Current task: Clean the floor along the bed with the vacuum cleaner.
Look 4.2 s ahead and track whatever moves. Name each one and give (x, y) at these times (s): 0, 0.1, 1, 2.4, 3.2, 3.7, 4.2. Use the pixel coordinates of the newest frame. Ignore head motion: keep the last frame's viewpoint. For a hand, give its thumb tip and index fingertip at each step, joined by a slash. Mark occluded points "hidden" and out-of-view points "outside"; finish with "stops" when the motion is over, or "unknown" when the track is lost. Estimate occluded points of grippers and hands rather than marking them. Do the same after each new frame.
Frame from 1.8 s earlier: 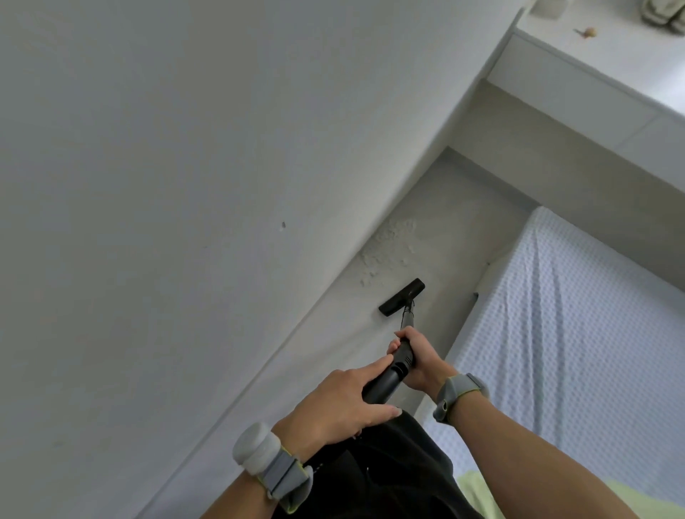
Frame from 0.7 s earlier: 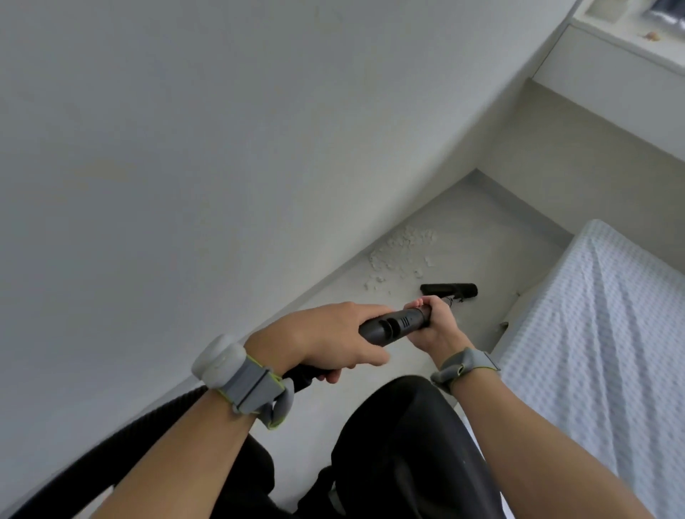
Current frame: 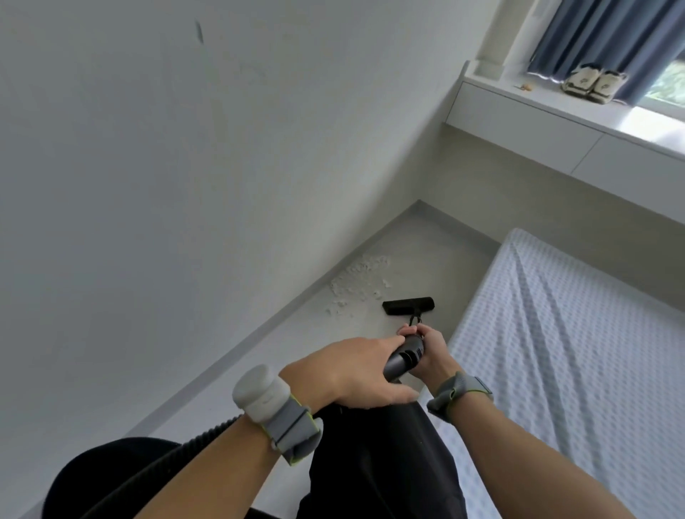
black vacuum wand with hose and floor head: (411, 348) (412, 345) (397, 326) (351, 357) (354, 371) (399, 390) (354, 353)
left hand: (417, 389)/(408, 344) (412, 392)/(409, 336) (386, 365)/(389, 314) (323, 416)/(336, 353) (326, 442)/(336, 370) (371, 456)/(387, 384) (327, 412)/(336, 348)
right hand: (410, 325)/(408, 326) (410, 323)/(410, 325) (384, 303)/(387, 308) (343, 330)/(346, 334) (344, 339)/(345, 344) (389, 356)/(391, 361) (347, 323)/(351, 328)

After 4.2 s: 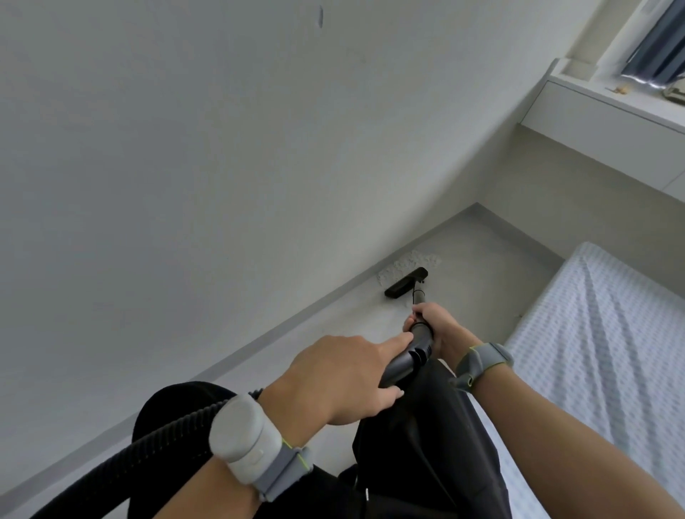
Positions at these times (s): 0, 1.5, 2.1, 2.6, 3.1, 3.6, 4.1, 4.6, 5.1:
black vacuum wand with hose and floor head: (422, 336) (447, 355) (406, 337) (449, 331) (452, 300) (478, 292) (472, 287) (465, 304) (424, 305)
left hand: (402, 382)/(413, 326) (426, 402)/(439, 344) (387, 384)/(400, 324) (434, 372)/(444, 322) (447, 334)/(452, 289) (475, 320)/(475, 280) (477, 315)/(473, 274) (466, 339)/(469, 291) (415, 346)/(425, 295)
right hand: (410, 310)/(414, 314) (434, 327)/(437, 334) (394, 310)/(396, 314) (437, 307)/(439, 312) (435, 282)/(438, 287) (461, 280)/(464, 284) (453, 274)/(456, 278) (444, 286)/(448, 292) (407, 283)/(409, 286)

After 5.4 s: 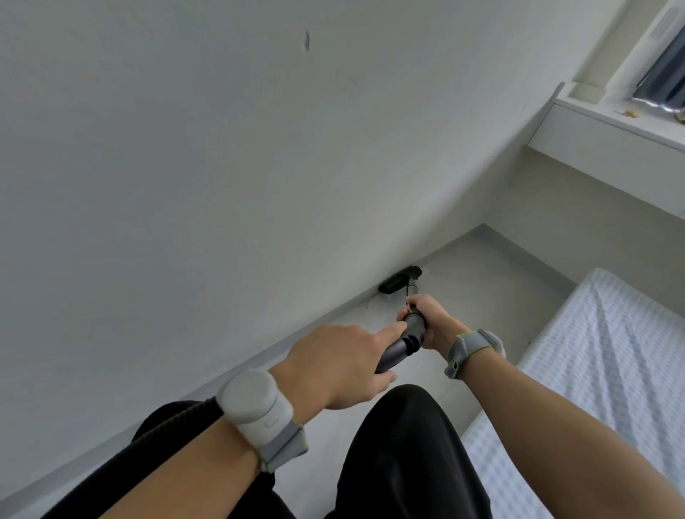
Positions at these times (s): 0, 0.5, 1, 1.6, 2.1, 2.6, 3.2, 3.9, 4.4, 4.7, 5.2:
black vacuum wand with hose and floor head: (415, 324) (439, 297) (441, 313) (444, 340) (444, 357) (419, 349) (428, 367) (423, 370) (425, 371) (435, 343) (430, 331)
left hand: (396, 366)/(407, 314) (428, 325)/(433, 285) (429, 340)/(437, 300) (427, 373)/(439, 330) (427, 397)/(442, 349) (397, 384)/(423, 343) (407, 413)/(428, 368) (407, 414)/(428, 369) (410, 415)/(431, 367) (421, 376)/(434, 332) (415, 359)/(429, 321)
right hand: (403, 301)/(406, 306) (429, 282)/(432, 287) (430, 297)/(432, 301) (432, 321)/(435, 327) (431, 334)/(433, 340) (410, 326)/(414, 331) (422, 344)/(423, 353) (418, 355)/(414, 353) (422, 353)/(419, 351) (438, 326)/(428, 328) (433, 321)/(425, 319)

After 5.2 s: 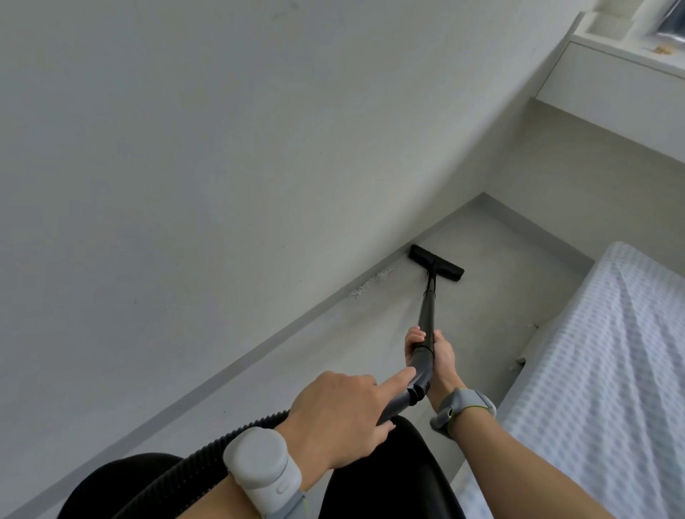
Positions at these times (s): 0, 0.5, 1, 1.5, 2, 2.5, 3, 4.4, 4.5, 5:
black vacuum wand with hose and floor head: (423, 353) (400, 365) (379, 410) (383, 447) (371, 462) outside outside (405, 378) (403, 383) outside
left hand: (402, 410)/(420, 354) (372, 414)/(393, 362) (342, 496)/(363, 417) outside/(361, 472) outside/(353, 489) outside outside (375, 446)/(385, 377) (372, 458)/(382, 382) outside
right hand: (427, 329)/(418, 329) (405, 328)/(396, 341) (379, 366)/(375, 379) (381, 388)/(376, 406) (368, 410)/(361, 421) (330, 461)/(323, 475) (319, 459)/(315, 476) (400, 342)/(398, 351) (399, 344)/(398, 353) (310, 440)/(303, 450)

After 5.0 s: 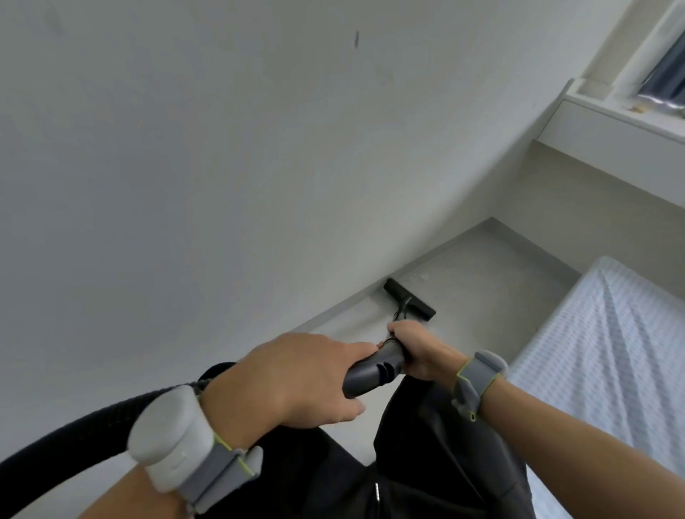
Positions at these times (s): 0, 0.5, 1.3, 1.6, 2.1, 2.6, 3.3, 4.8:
black vacuum wand with hose and floor head: (393, 352) (353, 373) (396, 349) (407, 343) (427, 324) (448, 304) (441, 290) (353, 345)
left hand: (368, 394)/(385, 348) (320, 424)/(343, 366) (374, 384)/(392, 339) (388, 375)/(403, 334) (414, 350)/(422, 312) (440, 321)/(445, 291) (433, 309)/(436, 277) (318, 394)/(348, 333)
right hand: (388, 334)/(384, 338) (358, 351)/(354, 355) (396, 327)/(392, 335) (405, 323)/(402, 330) (422, 310)/(420, 316) (441, 290)/(440, 298) (437, 282)/(433, 286) (356, 331)/(351, 334)

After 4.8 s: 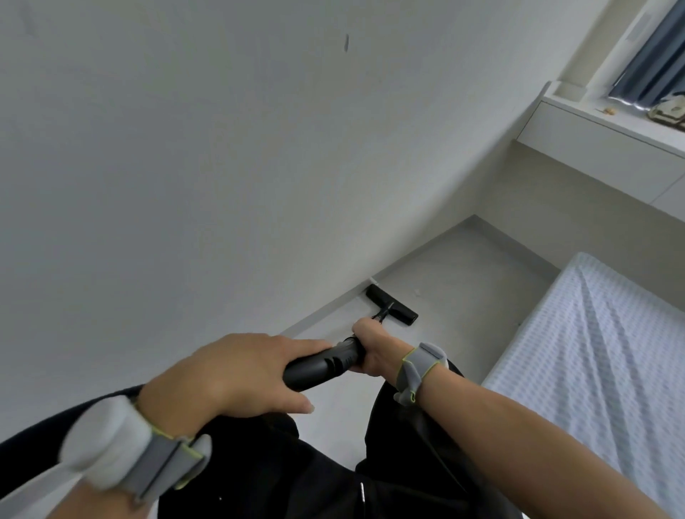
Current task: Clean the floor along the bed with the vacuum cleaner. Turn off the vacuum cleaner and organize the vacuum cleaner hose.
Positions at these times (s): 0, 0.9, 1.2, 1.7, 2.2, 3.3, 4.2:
black vacuum wand with hose and floor head: (351, 350) (398, 304) (412, 296) (418, 263) (369, 196) hidden hidden
left hand: (321, 401)/(348, 339) (385, 331)/(397, 290) (399, 321)/(409, 283) (410, 280)/(411, 247) (359, 178)/(354, 158) unknown
right hand: (352, 335)/(346, 338) (398, 297)/(397, 298) (410, 290)/(408, 292) (415, 259)/(414, 260) (375, 223)/(377, 224) outside unknown

